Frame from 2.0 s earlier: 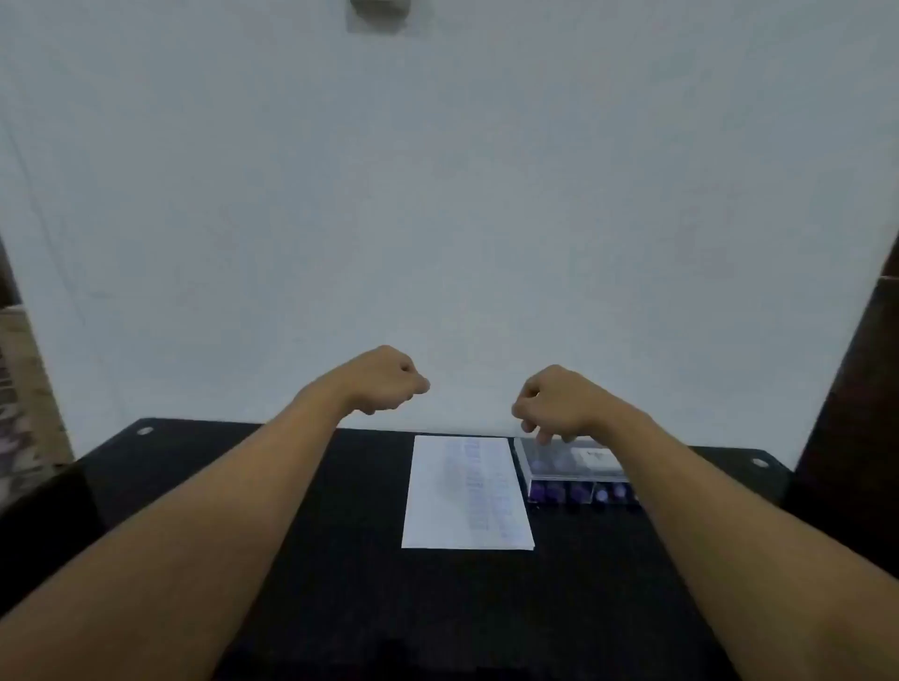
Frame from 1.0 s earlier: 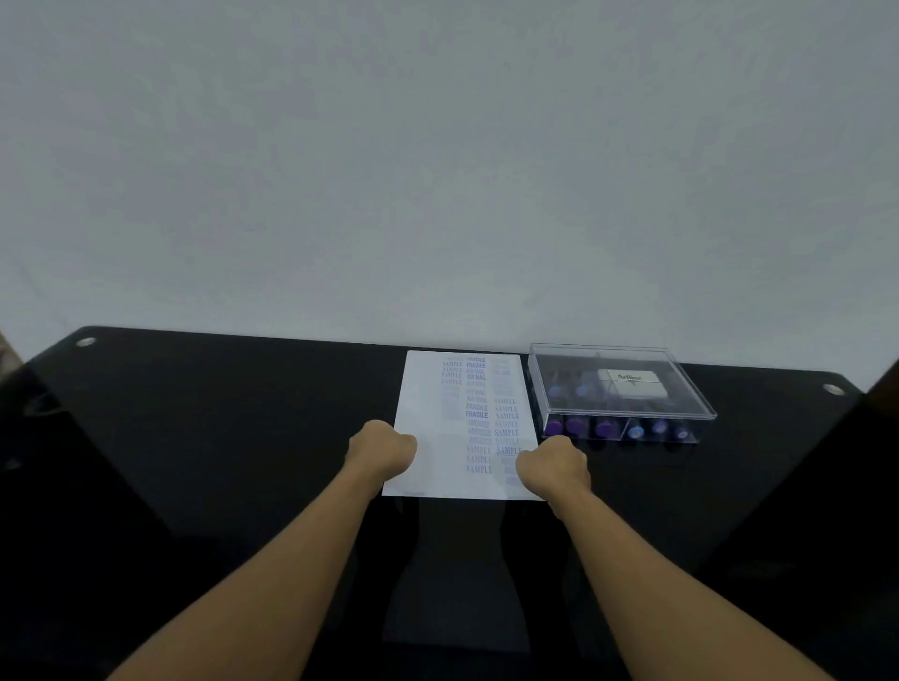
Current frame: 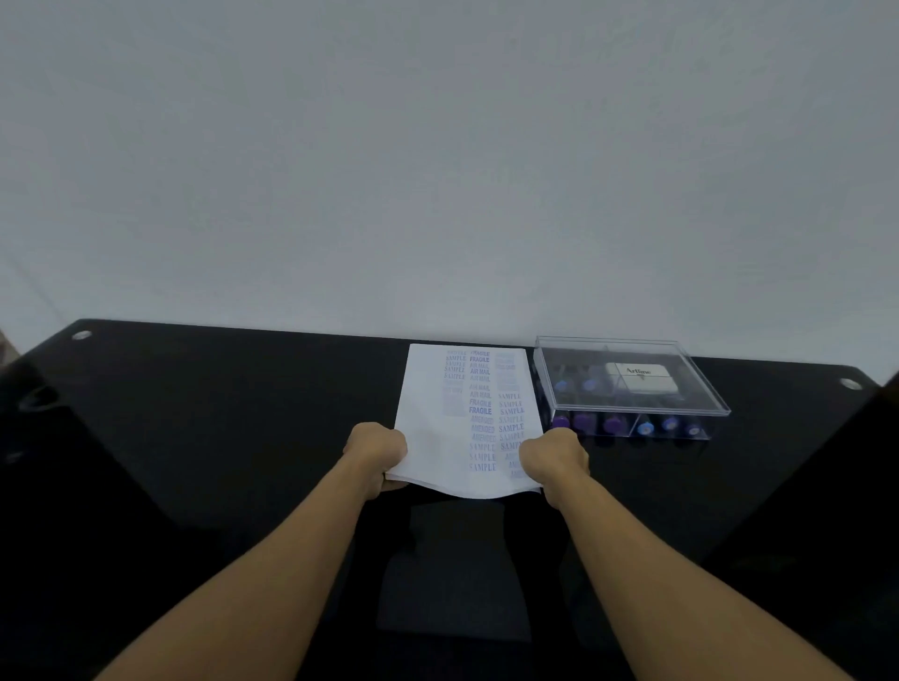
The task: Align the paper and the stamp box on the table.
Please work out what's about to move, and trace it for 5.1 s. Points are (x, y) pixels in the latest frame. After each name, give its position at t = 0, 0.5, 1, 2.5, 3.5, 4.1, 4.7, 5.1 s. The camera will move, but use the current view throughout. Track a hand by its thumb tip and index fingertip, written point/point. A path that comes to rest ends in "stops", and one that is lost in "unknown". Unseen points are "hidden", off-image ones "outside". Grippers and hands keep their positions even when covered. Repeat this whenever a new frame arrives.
white stamped paper: (468, 418) (458, 456) (460, 524) (457, 545) (465, 537) stops
clear plastic stamp box: (625, 402) (625, 402) (625, 402) (625, 402) (625, 402) (625, 402) (624, 405) (639, 440)
clear plastic box lid: (627, 375) (627, 375) (627, 375) (627, 375) (627, 375) (627, 375) (626, 377) (643, 412)
left hand: (396, 452)/(403, 447) (376, 496)/(382, 488) (375, 597)/(380, 564) outside/(358, 630) (399, 576)/(377, 540) (551, 399)/(545, 408) (569, 393)/(563, 379) (582, 434)/(571, 414)
right hand: (535, 448)/(537, 448) (545, 504)/(537, 504) (568, 591)/(560, 593) outside/(565, 617) (551, 627)/(577, 603) (698, 423)/(697, 431) (689, 398)/(698, 398) (717, 437)/(723, 429)

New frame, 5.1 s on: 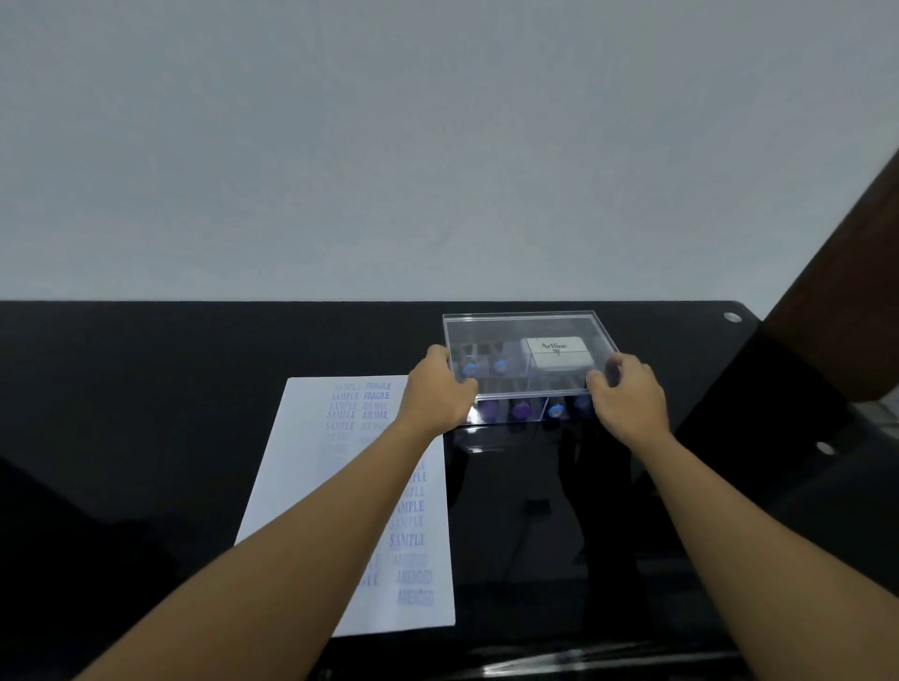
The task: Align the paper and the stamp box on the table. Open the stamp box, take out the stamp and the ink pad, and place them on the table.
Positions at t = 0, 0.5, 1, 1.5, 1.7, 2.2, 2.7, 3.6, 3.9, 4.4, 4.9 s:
clear plastic stamp box: (530, 382) (556, 448) (575, 493) (582, 499) stops
clear plastic box lid: (530, 354) (556, 422) (578, 474) (587, 484) (586, 482) (588, 481) (539, 422) (233, 394) (192, 413) (172, 414) (167, 424)
left hand: (468, 380)/(460, 362) (487, 462)/(473, 434) (507, 528)/(488, 491) (501, 514)/(486, 501) (490, 505)/(482, 528) (490, 497)/(485, 521) (407, 436)/(405, 465) (64, 428)/(72, 425) (35, 437)/(54, 420) (17, 432)/(32, 434) (16, 428)/(32, 429)
right hand: (598, 373)/(606, 364) (640, 450)/(652, 429) (673, 508)/(688, 482) (687, 513)/(703, 488) (695, 481)/(702, 480) (691, 470)/(693, 502) (677, 427)/(657, 435) (341, 429)/(330, 430) (286, 441)/(273, 437) (263, 437)/(239, 434) (234, 444)/(224, 445)

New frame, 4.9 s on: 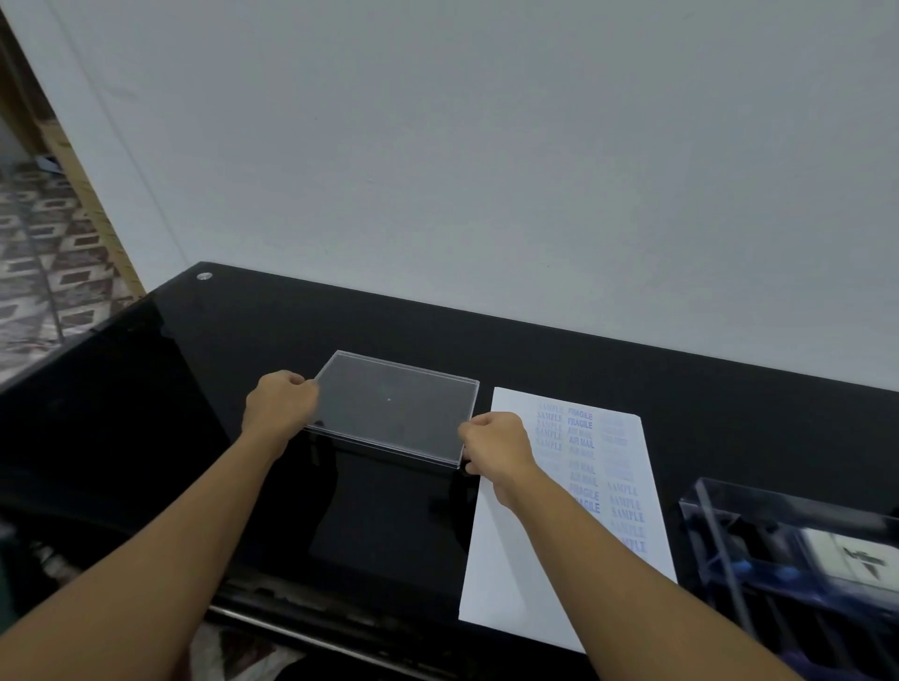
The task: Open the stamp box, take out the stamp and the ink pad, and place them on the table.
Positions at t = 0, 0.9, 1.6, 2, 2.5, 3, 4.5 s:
clear plastic box lid: (391, 404) (383, 401) (373, 397) stops
Artline ink pad: (857, 562) (857, 562) (857, 562) (857, 562) (857, 562) (871, 570) (761, 466)
left hand: (308, 383)/(310, 386) (328, 379)/(329, 381) (665, 422)/(672, 433) (849, 507)/(844, 506) (860, 552)/(845, 534) (863, 559)/(834, 549) (717, 455)/(716, 440)
right hand: (468, 439)/(463, 438) (464, 440)/(470, 447) (797, 497)/(781, 519) outside outside outside (822, 474)/(812, 443)

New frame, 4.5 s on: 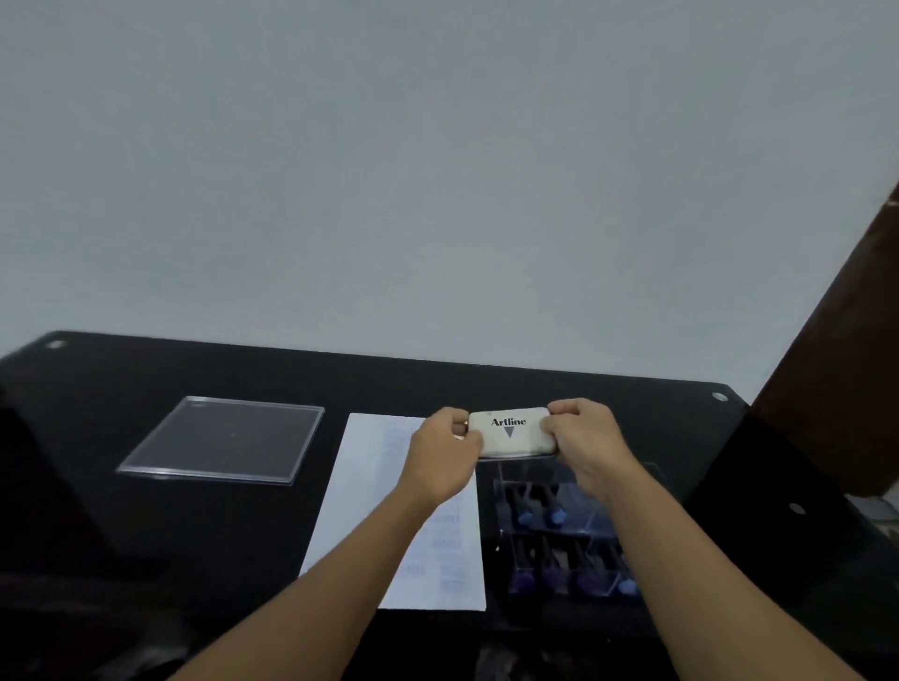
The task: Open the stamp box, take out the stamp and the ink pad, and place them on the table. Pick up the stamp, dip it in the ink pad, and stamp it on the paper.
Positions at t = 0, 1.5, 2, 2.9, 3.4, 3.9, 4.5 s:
Artline ink pad: (511, 433) (215, 510) (208, 504) (194, 498) (192, 497) (185, 492) (185, 492)
left hand: (473, 427)/(475, 417) (157, 514)/(168, 488) (140, 493)/(159, 485) (111, 464)/(134, 491) (114, 464)/(138, 494) (223, 449)/(233, 453) (464, 444)/(469, 448)
right hand: (547, 430)/(543, 411) (225, 539)/(231, 490) (216, 525)/(233, 481) (248, 479)/(242, 496) (242, 483)/(234, 476) (334, 467)/(319, 470) (554, 463)/(538, 471)

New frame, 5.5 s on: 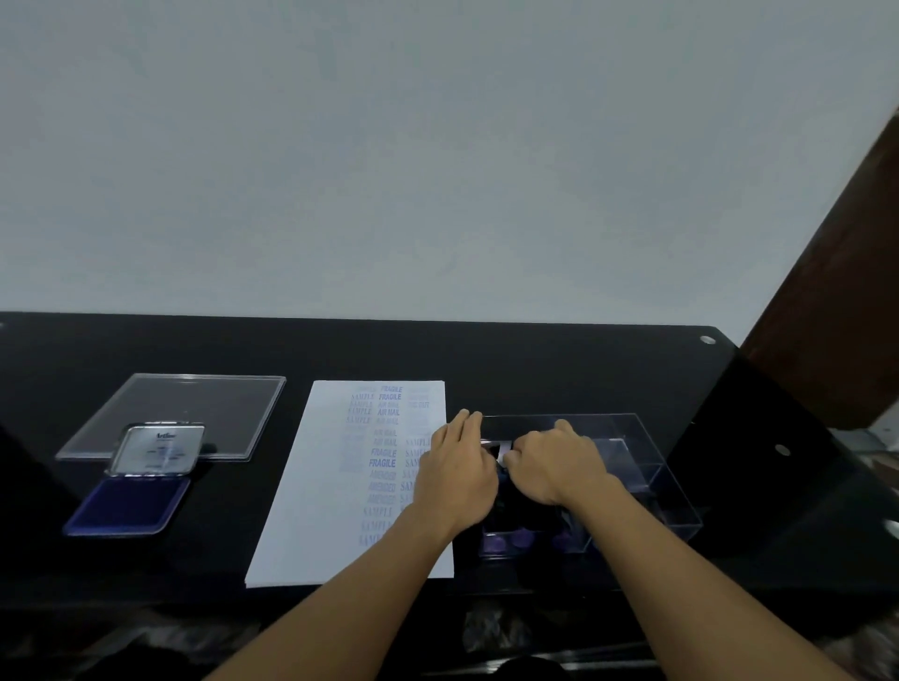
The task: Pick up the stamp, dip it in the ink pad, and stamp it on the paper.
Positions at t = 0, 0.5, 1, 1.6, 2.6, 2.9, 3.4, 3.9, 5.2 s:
blue-handled rubber stamp: hidden (519, 422) (352, 414) (145, 455) (78, 480) hidden hidden hidden (284, 430)
left hand: (484, 445)/(477, 410) (442, 425)/(433, 395) (247, 422)/(250, 402) (26, 489)/(36, 464) (36, 508)/(25, 480) (34, 509)/(24, 482) (34, 509)/(24, 482) (32, 509)/(23, 481) (203, 414)/(208, 397)
right hand: (512, 448)/(524, 464) (515, 422)/(517, 426) (353, 397)/(359, 407) (131, 456)/(143, 463) (73, 485)/(89, 479) (71, 488)/(81, 486) (91, 486)/(87, 487) (87, 491)/(87, 488) (280, 429)/(287, 434)

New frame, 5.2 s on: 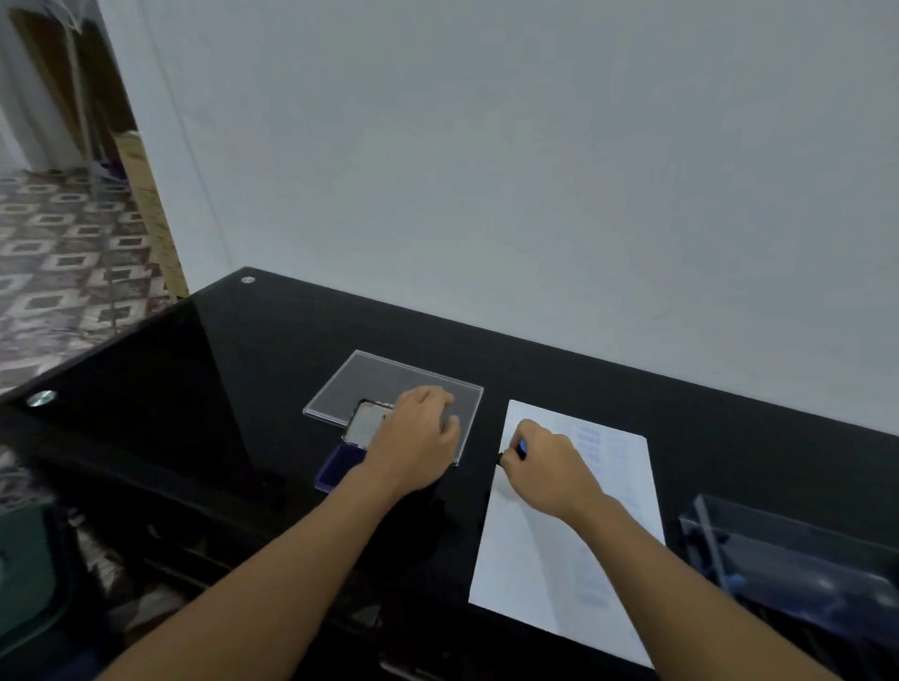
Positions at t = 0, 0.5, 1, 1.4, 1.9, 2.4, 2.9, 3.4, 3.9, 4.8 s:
blue-handled rubber stamp: (514, 451) (550, 414) (535, 396) (530, 398) (530, 398) (530, 399) (530, 398) (562, 373) (584, 375) (414, 423)
left hand: (450, 414)/(449, 398) (494, 410)/(491, 390) (496, 415)/(490, 402) (503, 419)/(490, 402) (505, 419)/(491, 400) (504, 419)/(491, 399) (504, 420)/(491, 402) (499, 414)/(492, 399) (482, 387)/(480, 373) (328, 427)/(328, 419)
right hand: (509, 448)/(517, 457) (547, 415)/(553, 417) (528, 399)/(535, 399) (523, 399)/(532, 400) (524, 397)/(533, 399) (524, 397)/(532, 401) (524, 396)/(533, 399) (550, 376)/(558, 381) (573, 376)/(579, 383) (404, 422)/(418, 426)

